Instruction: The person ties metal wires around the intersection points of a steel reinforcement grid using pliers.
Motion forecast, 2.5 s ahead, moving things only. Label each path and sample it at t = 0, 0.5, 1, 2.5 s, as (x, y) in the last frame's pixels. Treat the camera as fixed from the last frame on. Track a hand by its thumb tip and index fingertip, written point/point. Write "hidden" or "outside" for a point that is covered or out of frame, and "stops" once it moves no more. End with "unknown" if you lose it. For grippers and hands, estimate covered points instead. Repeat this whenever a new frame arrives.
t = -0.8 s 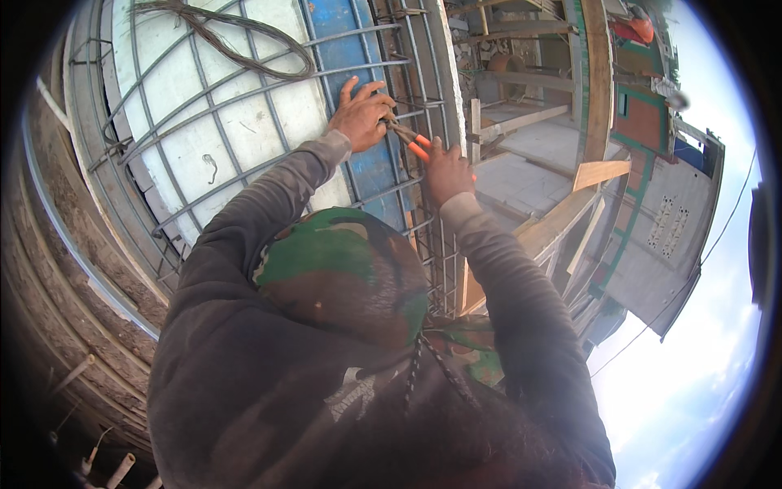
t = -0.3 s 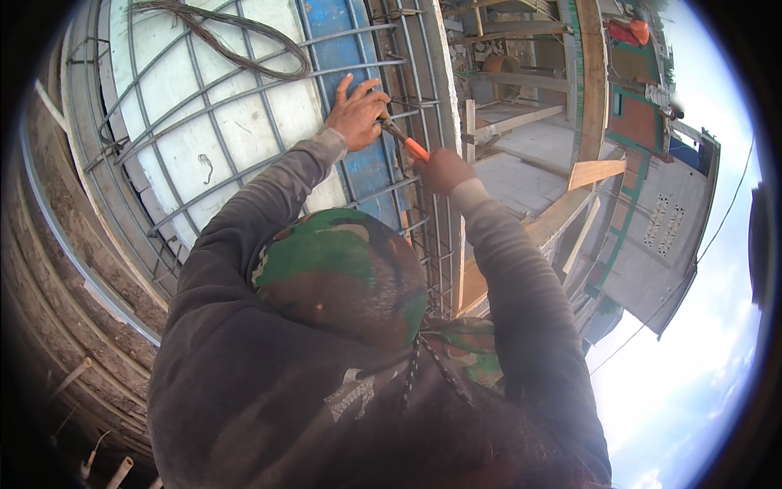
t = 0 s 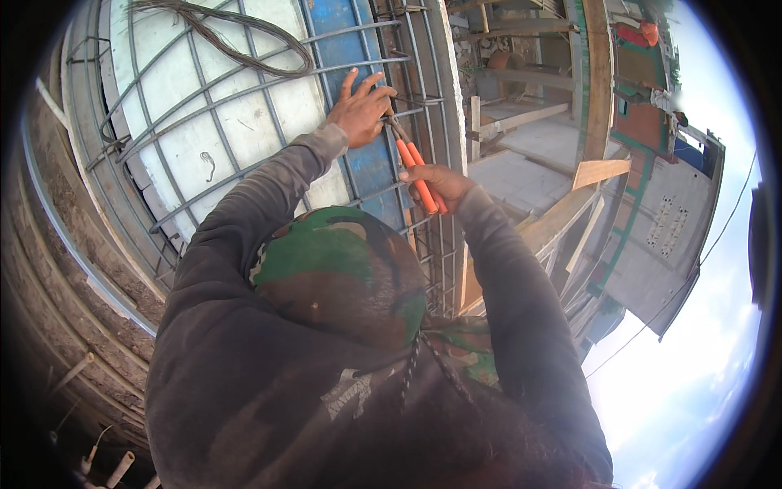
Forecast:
orange-handled pliers: (412, 161) (413, 142) (412, 148) (398, 158)
left hand: (377, 123)/(387, 114) (376, 124)/(386, 113) (376, 124)/(385, 115) (391, 151)/(379, 138)
right hand: (402, 176)/(407, 188) (425, 158)/(425, 137) (419, 158)/(419, 144) (413, 174)/(401, 156)

